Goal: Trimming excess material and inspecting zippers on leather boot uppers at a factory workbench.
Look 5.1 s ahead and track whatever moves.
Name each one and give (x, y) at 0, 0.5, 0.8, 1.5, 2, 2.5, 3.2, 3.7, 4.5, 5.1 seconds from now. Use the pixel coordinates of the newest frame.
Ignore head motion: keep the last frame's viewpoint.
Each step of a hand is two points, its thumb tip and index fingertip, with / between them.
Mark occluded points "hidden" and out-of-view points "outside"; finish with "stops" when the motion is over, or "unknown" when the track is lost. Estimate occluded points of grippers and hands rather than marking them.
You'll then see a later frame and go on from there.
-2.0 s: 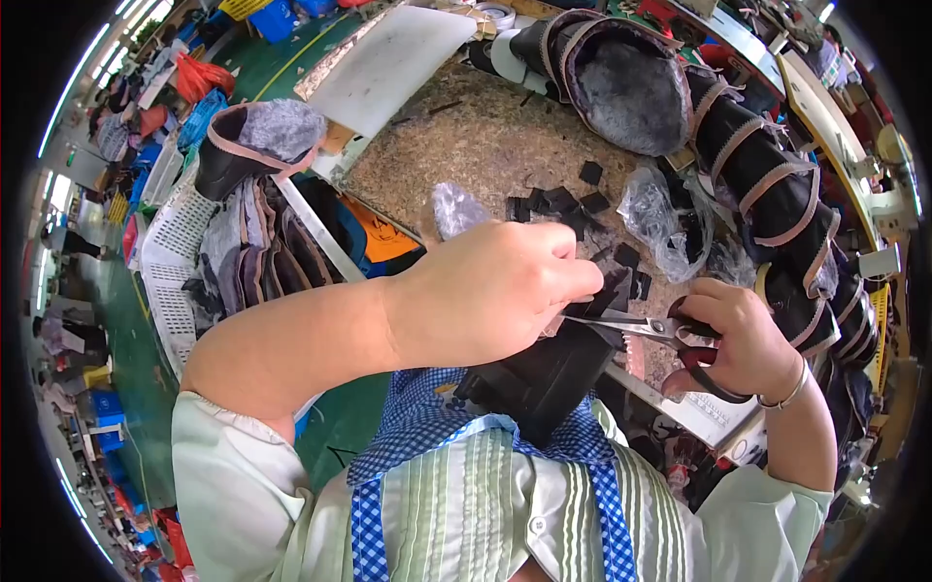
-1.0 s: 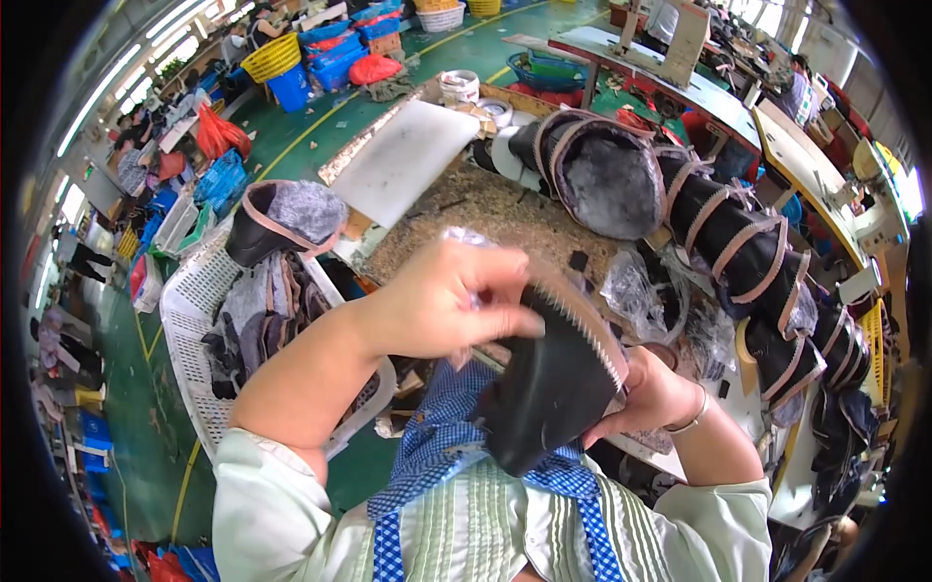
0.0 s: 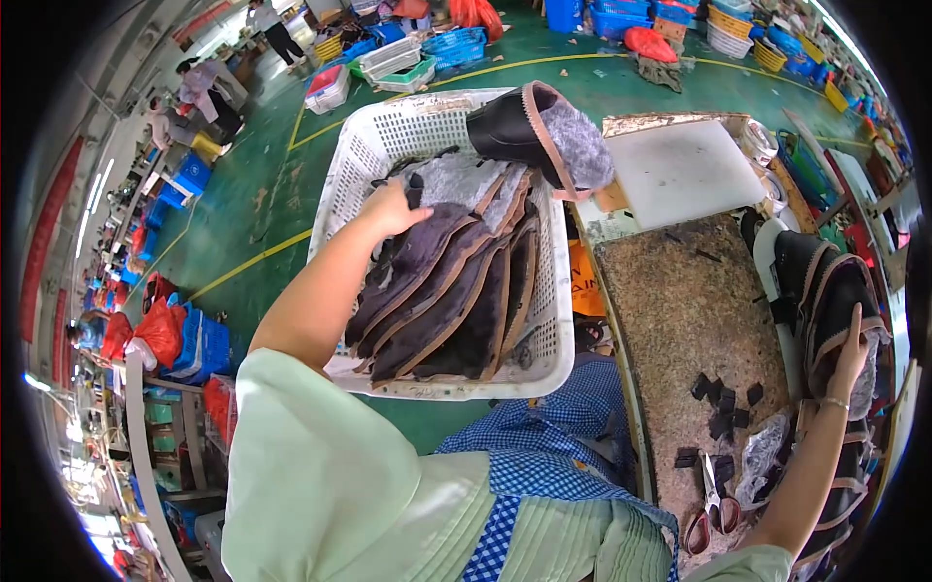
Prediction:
black fur-lined boot upper: (849, 323) (820, 357) stops
black fur-lined boot upper: (415, 240) (388, 199) (370, 167) (671, 435) (650, 388) (691, 438) (694, 425) (700, 435) (697, 445) (700, 451)
left hand: (431, 218)/(407, 194) (357, 194)/(359, 179) (286, 156)/(298, 120) (664, 381)/(708, 360) (612, 267)/(613, 257) (671, 425)/(686, 420) (673, 419)/(674, 422) (662, 433)/(666, 434) (648, 446)/(654, 450) (661, 454)/(671, 456)
right hand: (853, 310)/(844, 332) (670, 501)/(689, 475) (737, 501)/(745, 500) (801, 472)/(812, 461) (700, 453)/(719, 427) (693, 450)/(680, 445) (693, 427)/(702, 421) (671, 445)/(692, 431) (690, 504)/(733, 503) (714, 503)/(735, 502)

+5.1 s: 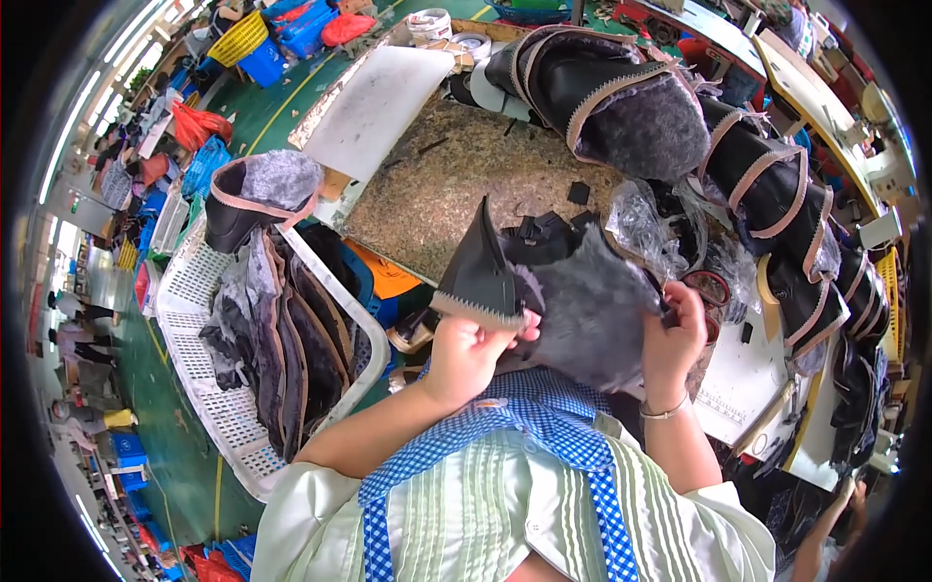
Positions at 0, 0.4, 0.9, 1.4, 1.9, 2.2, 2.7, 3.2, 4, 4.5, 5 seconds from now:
black fur-lined boot upper: (542, 291) (527, 267) (535, 271) (538, 264) (542, 263) (540, 263) (542, 264) (537, 275) (538, 296) (500, 321) (498, 363)
left hand: (518, 326)/(532, 318) (537, 306)/(553, 286) (524, 300)/(534, 287) (519, 299)/(530, 295) (523, 304)/(533, 298) (513, 299)/(518, 299) (527, 306)/(534, 303) (538, 342)/(531, 340) (556, 366)/(562, 358) (466, 416)/(486, 414) (479, 332)/(465, 292)
right hand: (643, 308)/(661, 289) (584, 317)/(581, 282) (545, 342)/(542, 326) (566, 269)/(564, 269) (540, 290)/(536, 284) (544, 302)/(541, 292) (541, 314)/(540, 307) (559, 349)/(564, 340) (578, 238)/(584, 226) (548, 297)/(538, 274) (535, 335)/(537, 292)

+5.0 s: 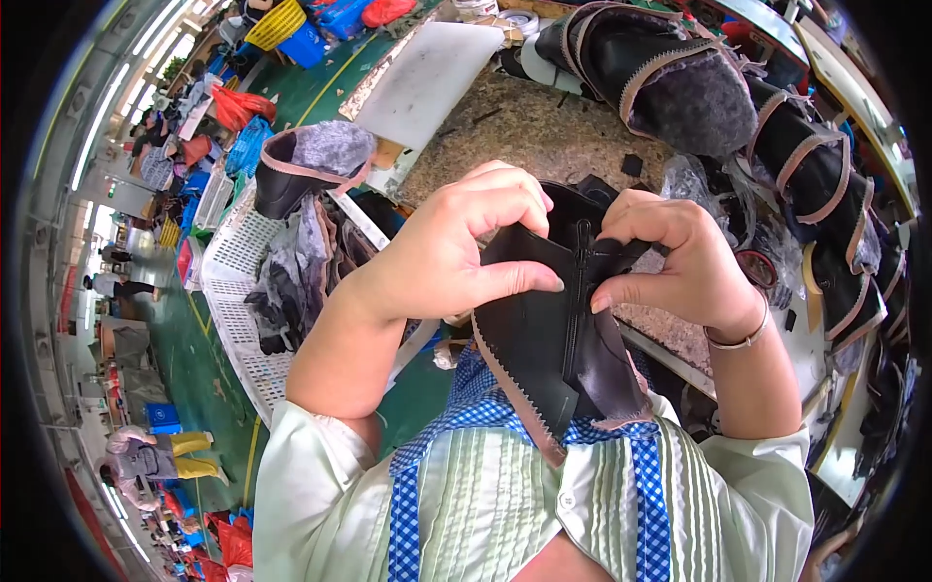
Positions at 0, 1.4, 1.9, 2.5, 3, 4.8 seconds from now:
black fur-lined boot upper: (561, 320) (562, 328) (566, 344) (576, 335) (585, 333) (622, 279)
left hand: (544, 288)/(533, 246) (545, 260)/(555, 245) (547, 263)/(550, 251) (582, 256)/(583, 251) (582, 256)/(581, 253) unknown
right hand: (598, 295)/(601, 252) (611, 272)/(610, 243) (578, 300)/(582, 249) (594, 304)/(609, 257) (624, 269)/(616, 247) (707, 259)/(706, 244)

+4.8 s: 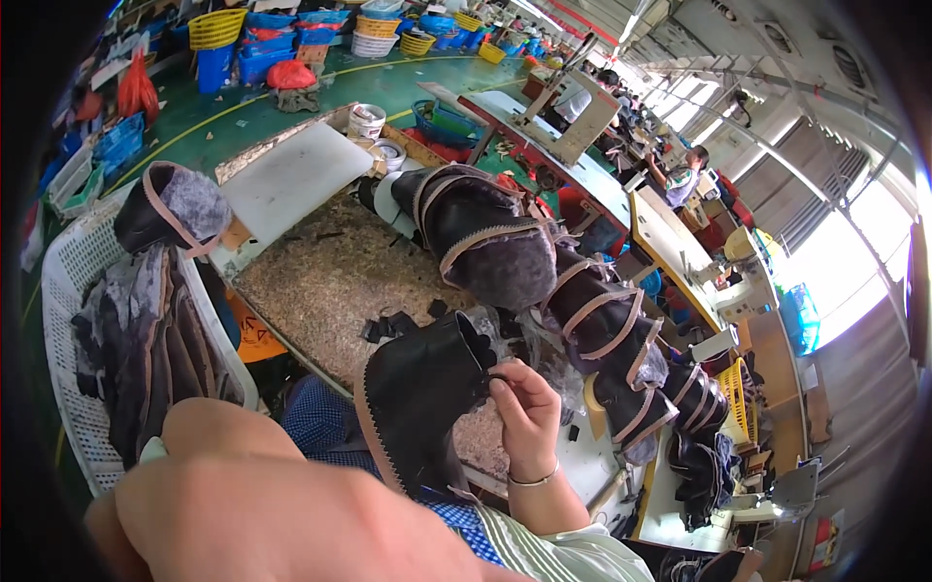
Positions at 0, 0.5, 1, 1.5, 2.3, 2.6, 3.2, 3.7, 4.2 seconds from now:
black fur-lined boot upper: (422, 396) (416, 393) (404, 410) (394, 411) (391, 416) (391, 414) (389, 421) (431, 401) (411, 399)
left hand: outside (178, 519)/(214, 534) (412, 362)/(413, 346) (389, 361)/(389, 347) (386, 361)/(386, 351) (385, 365)/(384, 354) (395, 335)/(393, 340) (407, 454)/(420, 385) (434, 356)/(448, 314)
right hand: (492, 384)/(492, 373) (494, 367)/(493, 359) (456, 372)/(459, 333) (446, 379)/(451, 324) (444, 384)/(455, 325) (442, 386)/(454, 325) (407, 380)/(419, 343) (469, 317)/(468, 318) (466, 319)/(460, 321)

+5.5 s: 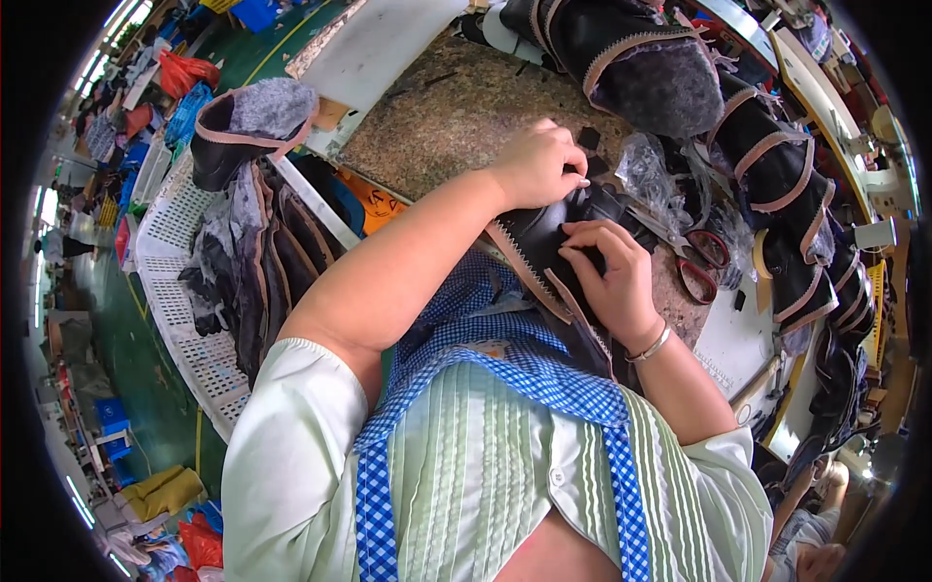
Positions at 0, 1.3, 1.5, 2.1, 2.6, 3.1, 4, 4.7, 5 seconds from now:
black fur-lined boot upper: (553, 247) (527, 238) (523, 242) (513, 243) (512, 240) (537, 227) (513, 305) (516, 222) (482, 217)
left hand: (583, 182)/(582, 170) (508, 304)/(500, 298) (501, 307)/(497, 301) (488, 302)/(485, 284) (493, 302)/(493, 284) (510, 296)/(520, 285) (490, 246)/(498, 212) (456, 168)/(443, 152) (413, 175)/(398, 165)
right hand: (571, 253)/(577, 245) (541, 261)/(551, 253) (539, 266)/(547, 259) (531, 285)/(525, 271) (533, 278)/(528, 267) (582, 211)/(586, 202) (560, 243)/(555, 221) (634, 143)/(658, 87) (663, 238)/(640, 219)

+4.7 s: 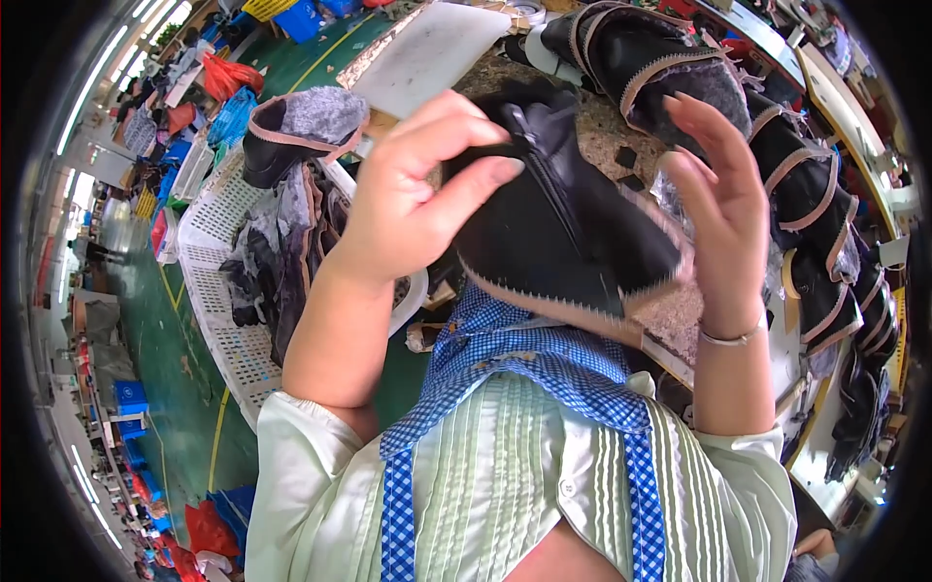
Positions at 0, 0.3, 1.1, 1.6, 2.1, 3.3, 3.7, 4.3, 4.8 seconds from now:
red-handled scissors: (721, 270) (721, 270) (721, 270) (713, 263) (733, 298) (663, 310) (685, 283) stops
black fur-lined boot upper: (561, 226) (529, 220) (567, 281) (581, 295) (583, 310) (580, 315) (589, 296) (722, 105) (716, 86)
left hand: (506, 173)/(495, 159) (466, 178)/(453, 168) (579, 165)/(585, 165) (573, 243)/(589, 212) (592, 265)/(616, 264) (610, 240)/(617, 225) (580, 268)/(604, 231) (372, 183)/(362, 173) (293, 267)/(251, 268)
right hand: (667, 156)/(687, 104) (695, 249)/(673, 232) (601, 259)/(604, 226) (722, 284)/(734, 252) (710, 299)/(735, 277) (654, 346)/(681, 314) (682, 328)/(705, 241) (680, 85)/(698, 84) (665, 56)/(668, 55)

